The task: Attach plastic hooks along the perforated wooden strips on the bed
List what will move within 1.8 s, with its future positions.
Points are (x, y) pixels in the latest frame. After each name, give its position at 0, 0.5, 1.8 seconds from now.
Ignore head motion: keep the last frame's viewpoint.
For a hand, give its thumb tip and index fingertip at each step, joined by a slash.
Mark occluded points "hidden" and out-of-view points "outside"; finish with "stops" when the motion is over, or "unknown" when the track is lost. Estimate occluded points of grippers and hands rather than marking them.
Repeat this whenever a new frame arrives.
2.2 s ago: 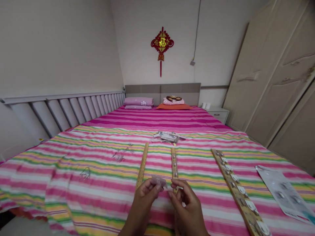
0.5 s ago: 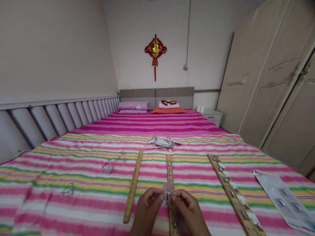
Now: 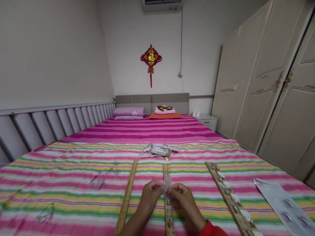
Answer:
clear plastic hook: (167, 186) (166, 164) (166, 168)
left hand: (165, 185)/(164, 188) (164, 166)/(163, 166) (163, 168)/(162, 169)
right hand: (168, 187)/(170, 190) (168, 164)/(170, 168) (169, 165)/(168, 169)

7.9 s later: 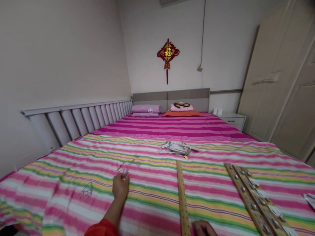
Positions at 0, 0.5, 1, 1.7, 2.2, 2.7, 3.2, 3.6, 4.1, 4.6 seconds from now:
clear plastic hook: hidden (129, 176) (145, 198) (146, 203) (146, 198) (146, 201) (168, 224) outside outside outside

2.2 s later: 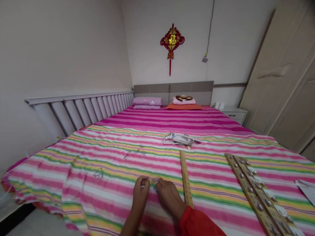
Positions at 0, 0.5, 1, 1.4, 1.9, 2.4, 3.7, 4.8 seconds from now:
clear plastic hook: (154, 182) (154, 184) (177, 201) (192, 210) (193, 219) (193, 225) stops
clear plastic hook: hidden hidden (157, 181) (157, 181) (157, 181) (157, 181) (156, 183) (193, 206)
left hand: (149, 180)/(149, 180) (150, 179)/(150, 183) (150, 178)/(150, 178) (181, 202)/(180, 201) (191, 215)/(187, 216) (190, 218)/(186, 218) (156, 186)/(153, 186) (187, 216)/(192, 215)
right hand: (160, 186)/(155, 185) (159, 190)/(156, 191) (183, 200)/(184, 203) (198, 207)/(199, 211) (200, 216)/(200, 218) (198, 218)/(199, 220) (200, 210)/(203, 220) (199, 219)/(194, 222)

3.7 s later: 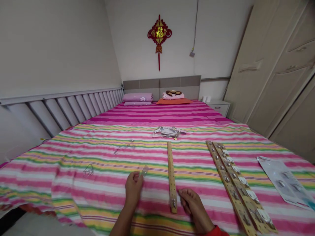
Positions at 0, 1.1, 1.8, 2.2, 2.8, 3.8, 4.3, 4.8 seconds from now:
clear plastic hook: (144, 171) (172, 184) (179, 185) (173, 180) (173, 181) (172, 184) stops
clear plastic hook: (117, 151) (117, 151) (117, 151) (117, 151) (117, 151) (117, 151) (117, 151) (129, 156)
left hand: (143, 174)/(140, 174) (164, 191)/(168, 189) (167, 179)/(168, 179) (172, 178)/(170, 179) (169, 180)/(169, 182) (169, 182)/(167, 181) (127, 154)/(127, 155) unknown
right hand: (179, 188)/(182, 195) (173, 191)/(171, 195) (183, 185)/(186, 192) (176, 180)/(180, 185) (176, 180)/(179, 184) (176, 181)/(180, 186) (178, 177)/(182, 185) (177, 176)/(182, 185)

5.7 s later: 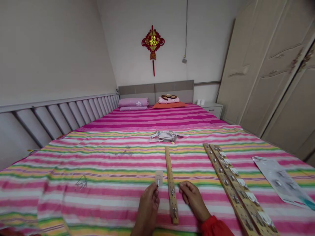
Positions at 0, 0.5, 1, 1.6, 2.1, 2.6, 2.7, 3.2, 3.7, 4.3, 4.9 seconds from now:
clear plastic hook: (159, 178) (169, 184) (172, 184) (171, 171) (170, 173) (171, 176) stops
clear plastic hook: (119, 154) (119, 154) (119, 154) (119, 154) (119, 154) (119, 154) (119, 154) (119, 154) (115, 157) (116, 155) (153, 190)
left hand: (156, 183)/(155, 185) (167, 187)/(166, 191) (166, 183)/(164, 181) (169, 170)/(168, 170) (168, 173)/(167, 173) (168, 174)/(166, 174) (169, 175)/(166, 175) (132, 159)/(132, 159) (115, 155)/(112, 156) (118, 157)/(120, 160) (153, 194)/(154, 194)
right hand: (180, 182)/(181, 189) (174, 187)/(173, 190) (176, 184)/(178, 191) (174, 172)/(177, 177) (174, 173)/(177, 178) (173, 174)/(177, 179) (172, 174)/(175, 177) (175, 173)/(175, 177) stops

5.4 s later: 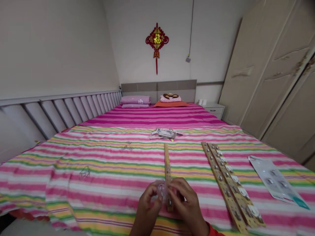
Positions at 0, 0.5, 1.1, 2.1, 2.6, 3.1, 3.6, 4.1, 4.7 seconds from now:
clear plastic hook: (162, 191) (166, 188) (164, 200) (169, 189) (169, 181) (168, 158) stops
left hand: (162, 195)/(161, 199) (166, 193)/(165, 196) (163, 190)/(164, 195) (166, 192)/(169, 198) (168, 181)/(165, 183) (166, 159)/(165, 160) (166, 159)/(164, 161) (165, 160)/(164, 161) (154, 153)/(154, 154)
right hand: (170, 189)/(166, 186) (170, 187)/(170, 192) (171, 193)/(167, 187) (174, 188)/(174, 194) (172, 177)/(175, 183) (170, 156)/(172, 160) (169, 155)/(171, 159) (168, 156)/(172, 160) (171, 155)/(172, 160)

